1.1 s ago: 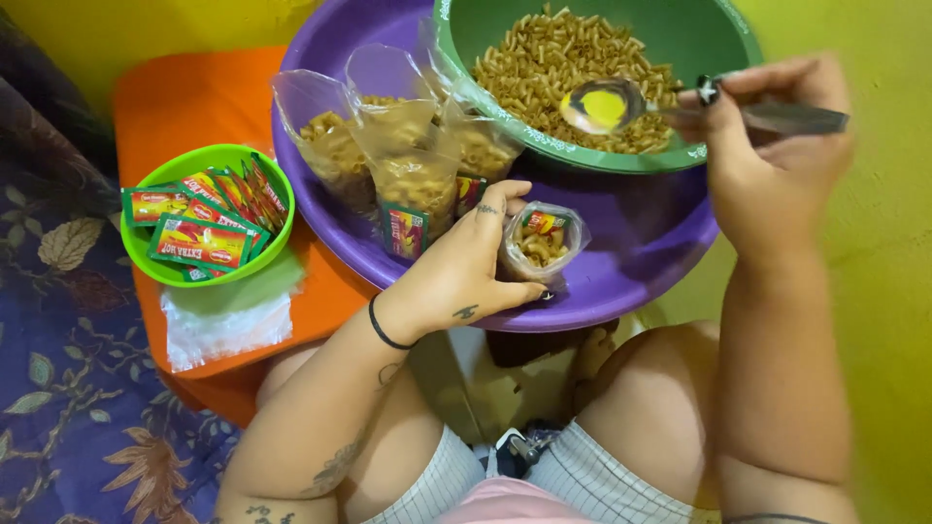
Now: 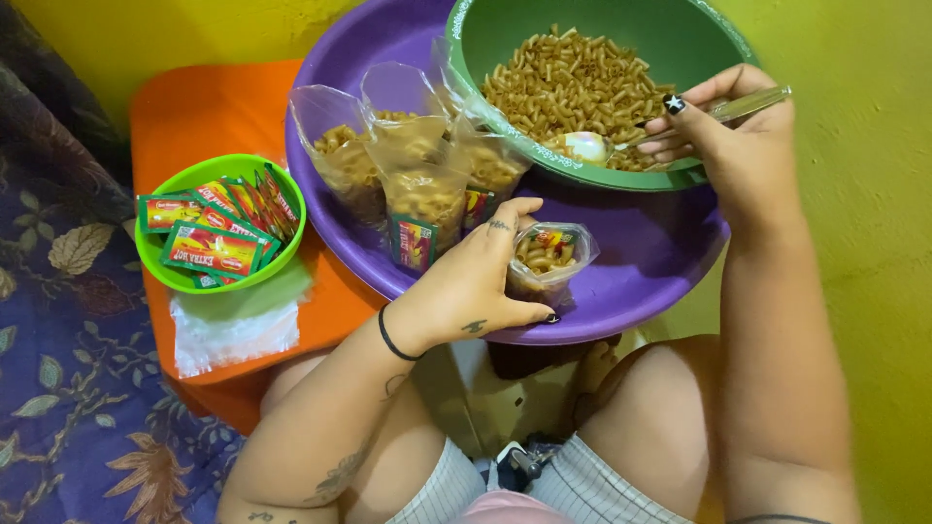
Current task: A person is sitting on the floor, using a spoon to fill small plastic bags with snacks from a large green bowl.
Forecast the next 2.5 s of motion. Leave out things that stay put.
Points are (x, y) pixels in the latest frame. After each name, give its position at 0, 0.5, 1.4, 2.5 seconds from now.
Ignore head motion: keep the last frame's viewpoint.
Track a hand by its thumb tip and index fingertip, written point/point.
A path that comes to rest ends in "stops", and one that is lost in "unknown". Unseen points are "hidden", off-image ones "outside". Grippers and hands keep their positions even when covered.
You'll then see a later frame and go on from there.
metal spoon: (670, 128) (672, 169) (669, 159) (653, 146)
small clear plastic snack bag: (549, 259) (547, 261) (517, 228) (538, 249)
left hand: (542, 317)/(530, 200) (541, 309)/(532, 197) (514, 272)/(513, 180) (513, 270)/(536, 201)
right hand: (682, 111)/(696, 98) (697, 147)/(720, 134) (666, 166)/(695, 151) (595, 246)/(580, 218)

